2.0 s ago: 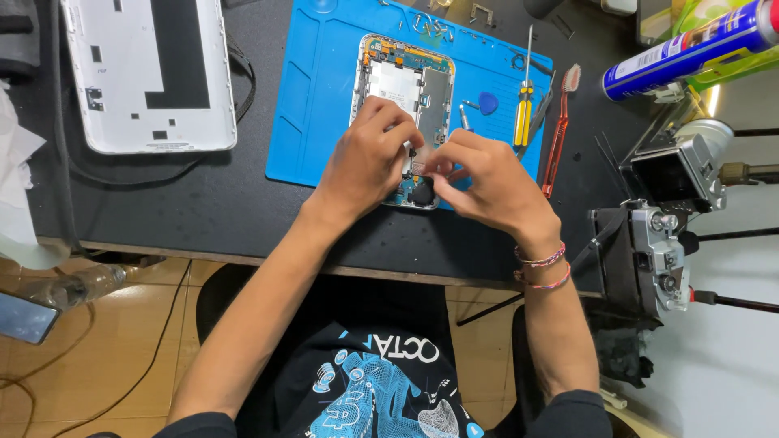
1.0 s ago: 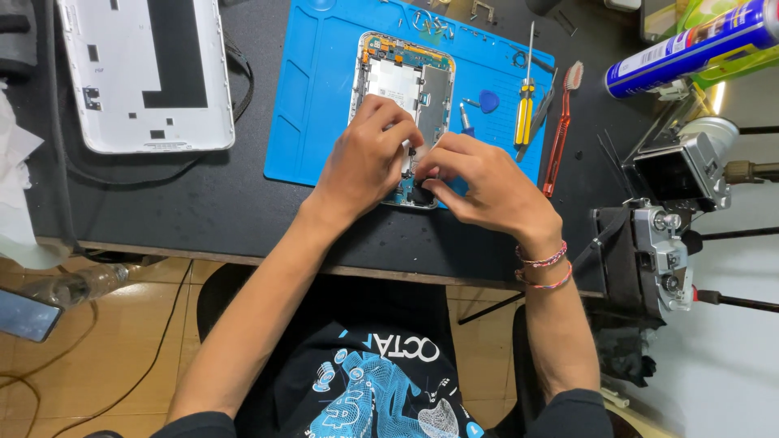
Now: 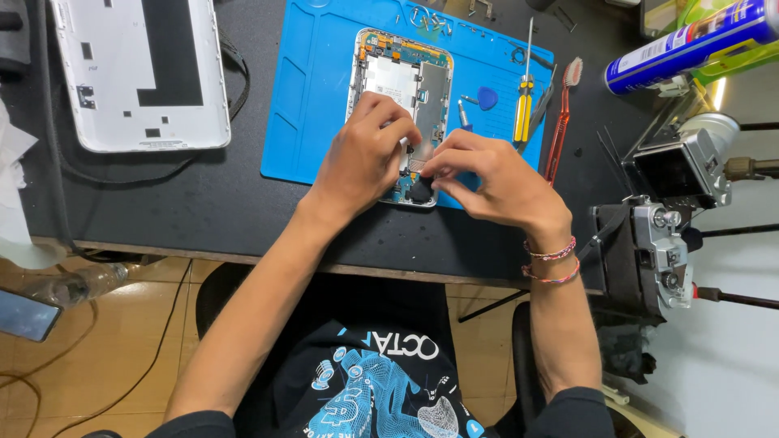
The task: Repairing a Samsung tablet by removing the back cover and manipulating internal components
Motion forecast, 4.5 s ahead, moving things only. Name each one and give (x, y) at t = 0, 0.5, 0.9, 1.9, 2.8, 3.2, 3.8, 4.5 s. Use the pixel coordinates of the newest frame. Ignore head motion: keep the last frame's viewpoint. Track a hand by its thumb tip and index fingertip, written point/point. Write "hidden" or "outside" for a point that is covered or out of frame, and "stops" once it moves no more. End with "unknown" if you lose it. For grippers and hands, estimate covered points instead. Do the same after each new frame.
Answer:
blue-handled precision screwdriver: (466, 125) (466, 125) (466, 125) (466, 125) (466, 125) (466, 125) (489, 147) (475, 189)
left hand: (397, 134)/(411, 150) (396, 134)/(411, 150) (396, 133)/(411, 149) (397, 135)/(410, 149) (420, 191)/(423, 167) (417, 196)/(419, 173) (410, 141)/(439, 126) (407, 140)/(428, 142)
right hand: (433, 184)/(426, 180) (428, 201)/(425, 180) (425, 204)/(425, 181) (432, 202)/(427, 181) (450, 161)/(437, 151) (459, 157)/(444, 148) (475, 141)/(466, 131) (454, 197)/(461, 185)

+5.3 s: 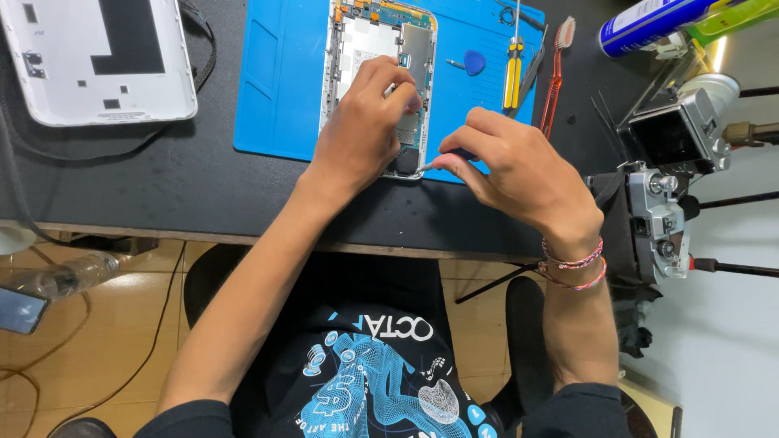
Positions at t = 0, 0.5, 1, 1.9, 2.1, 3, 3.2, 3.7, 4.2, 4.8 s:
blue-handled precision screwdriver: (458, 156) (449, 159) hidden hidden hidden hidden (431, 166) (431, 158) (446, 150) (475, 133)
left hand: (384, 109)/(407, 108) (384, 110)/(406, 107) (387, 111)/(407, 109) (390, 110)/(406, 110) (392, 116)/(405, 111) (391, 107)/(403, 109) (400, 116)/(405, 112) (400, 119)/(408, 111) (389, 115)/(406, 113) (387, 112)/(411, 110)
right hand: (432, 164)/(447, 154) (434, 164)/(451, 156) (417, 162)/(450, 166) (423, 170)/(427, 173) (414, 190)/(415, 161) (418, 158)/(427, 127) (434, 168)/(418, 155) (422, 172)/(416, 142) (429, 152)/(427, 141) (462, 123)/(479, 132)

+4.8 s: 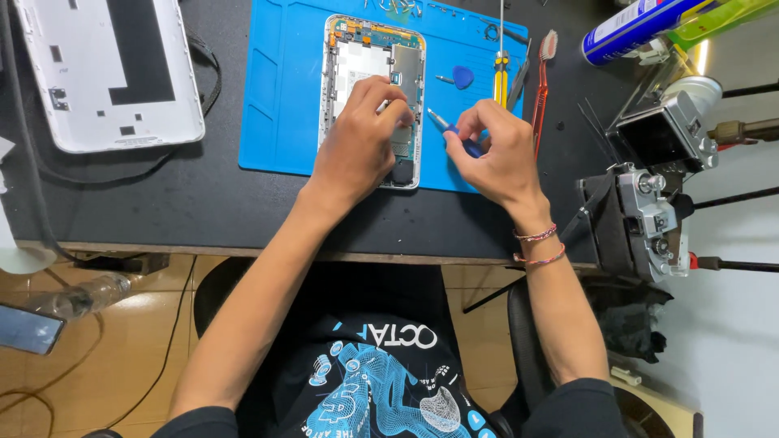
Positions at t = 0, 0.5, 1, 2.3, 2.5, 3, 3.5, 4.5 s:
blue-handled precision screwdriver: (464, 141) (480, 122) (514, 123) hidden hidden hidden hidden hidden
left hand: (380, 126)/(402, 123) (375, 128)/(403, 123) (382, 128)/(404, 121) (398, 72)/(375, 21) (395, 67)/(363, 14) (341, 60)/(302, 25) (337, 63)/(285, 41) (378, 180)/(399, 50)
right hand: (451, 133)/(467, 140) (479, 124)/(476, 93) (497, 94)/(494, 100) (389, 192)/(406, 157) (396, 191)/(406, 158) (429, 149)/(440, 125) (396, 198)/(420, 128) (419, 185)/(424, 95)

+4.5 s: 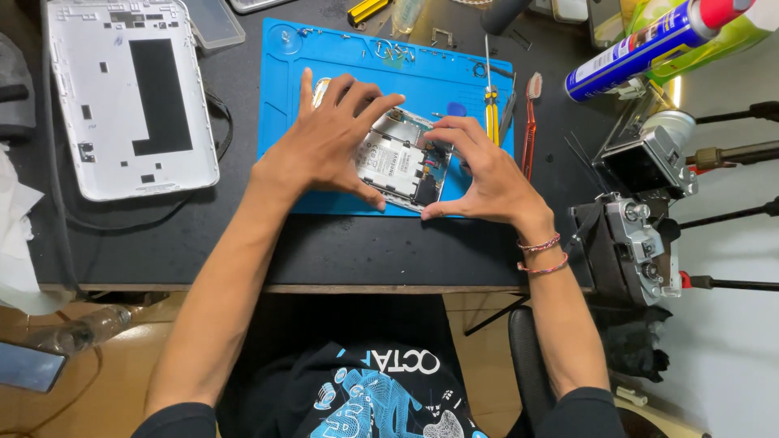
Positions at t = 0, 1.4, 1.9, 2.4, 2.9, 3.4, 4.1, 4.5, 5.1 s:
blue-handled precision screwdriver: hidden hidden (455, 99) (456, 100) (489, 103) (489, 109) (486, 110) (488, 105) (491, 102)
small black speaker module: (441, 146) (440, 112) (438, 116) (441, 114) (468, 103) (450, 103) (446, 100) stops
left hand: (382, 215)/(400, 98) (410, 107)/(420, 105) (403, 104)/(421, 104) (402, 104)/(421, 105) (401, 106)/(421, 106) (437, 100)/(433, 102) (430, 88)/(429, 99) (431, 83)/(428, 97) (431, 82)/(432, 92)
right hand: (421, 220)/(424, 139) (440, 123)/(441, 105) (439, 134)/(443, 111) (442, 131)/(441, 106) (462, 117)/(453, 100) (446, 116)/(451, 91) (445, 116)/(448, 81) (437, 119)/(447, 88) (434, 116)/(451, 89)

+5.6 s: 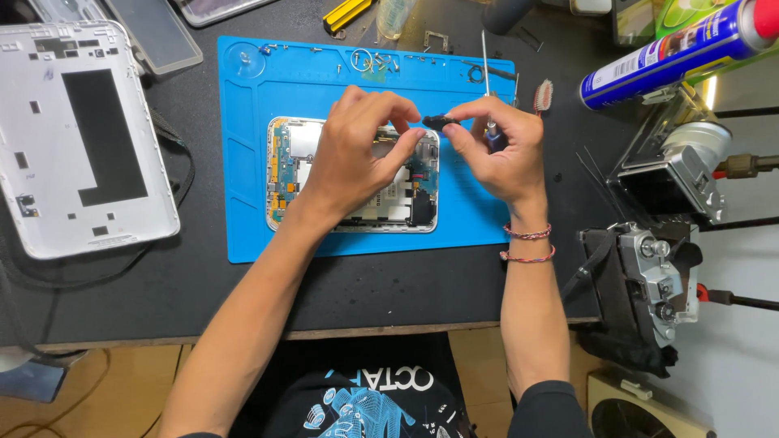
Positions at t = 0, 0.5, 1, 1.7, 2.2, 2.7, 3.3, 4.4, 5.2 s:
blue-handled precision screwdriver: (495, 139) (520, 130) (528, 121) (571, 118) (526, 118) (564, 117) (498, 116) (546, 108) (550, 107)
small black speaker module: (438, 123) (478, 125) (494, 121) (496, 116) (498, 113) (534, 105) (473, 101) (519, 88) (520, 86)
yellow-handled screwdriver: (488, 92) (488, 92) (503, 135) (546, 144) (571, 62) stops
small silver metal bracket: hidden hidden (494, 95) (494, 95) (496, 97) (534, 95) (536, 96) hidden hidden
left hand: (421, 126)/(419, 119) (414, 136)/(419, 134) (413, 136)/(418, 135) (410, 138)/(417, 133) (411, 140)/(416, 137) (424, 149)/(428, 149) stops
right hand: (441, 122)/(445, 118) (491, 114)/(491, 121) (511, 108)/(512, 121) (559, 109)/(560, 126) (511, 104)/(511, 113) (554, 95)/(549, 111) (483, 97)/(484, 100) (529, 85)/(533, 92) (532, 85)/(532, 89)

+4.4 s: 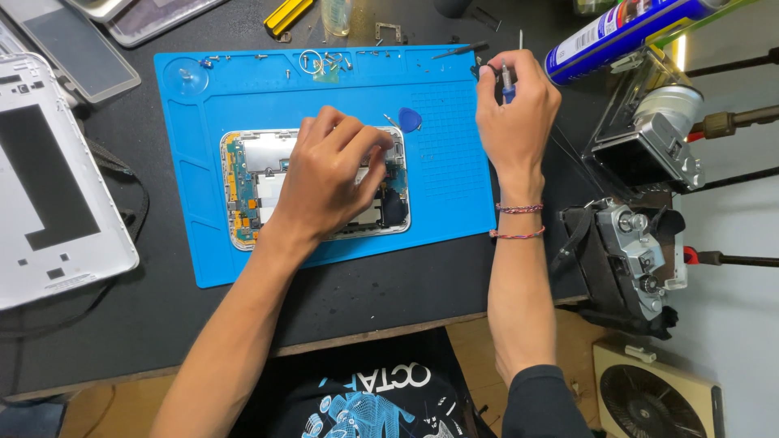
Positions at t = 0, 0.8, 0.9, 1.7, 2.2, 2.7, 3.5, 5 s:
blue-handled precision screwdriver: (509, 90) (513, 88) (510, 90) (515, 89) (483, 86) (537, 89) (498, 79) (402, 101)
small black speaker module: (478, 72) (480, 70) (479, 71) (464, 72) (454, 73) (500, 90) (469, 57) hidden
thin black pointed tool: (459, 51) (459, 51) (459, 51) (459, 51) (477, 77) (494, 101) hidden hidden
left hand: (381, 148)/(383, 146) (381, 148)/(383, 146) (381, 148)/(383, 146) (383, 149)/(382, 145) (382, 151)/(384, 146) (382, 149)/(384, 145) (384, 151)/(383, 146) (341, 128)/(347, 123)
right hand: (488, 68)/(493, 74) (491, 67)/(492, 72) (490, 68)/(492, 72) (498, 63)/(498, 65) (472, 64)/(468, 63) (532, 65)/(530, 71) (483, 57)/(479, 39) (390, 111)/(420, 78)

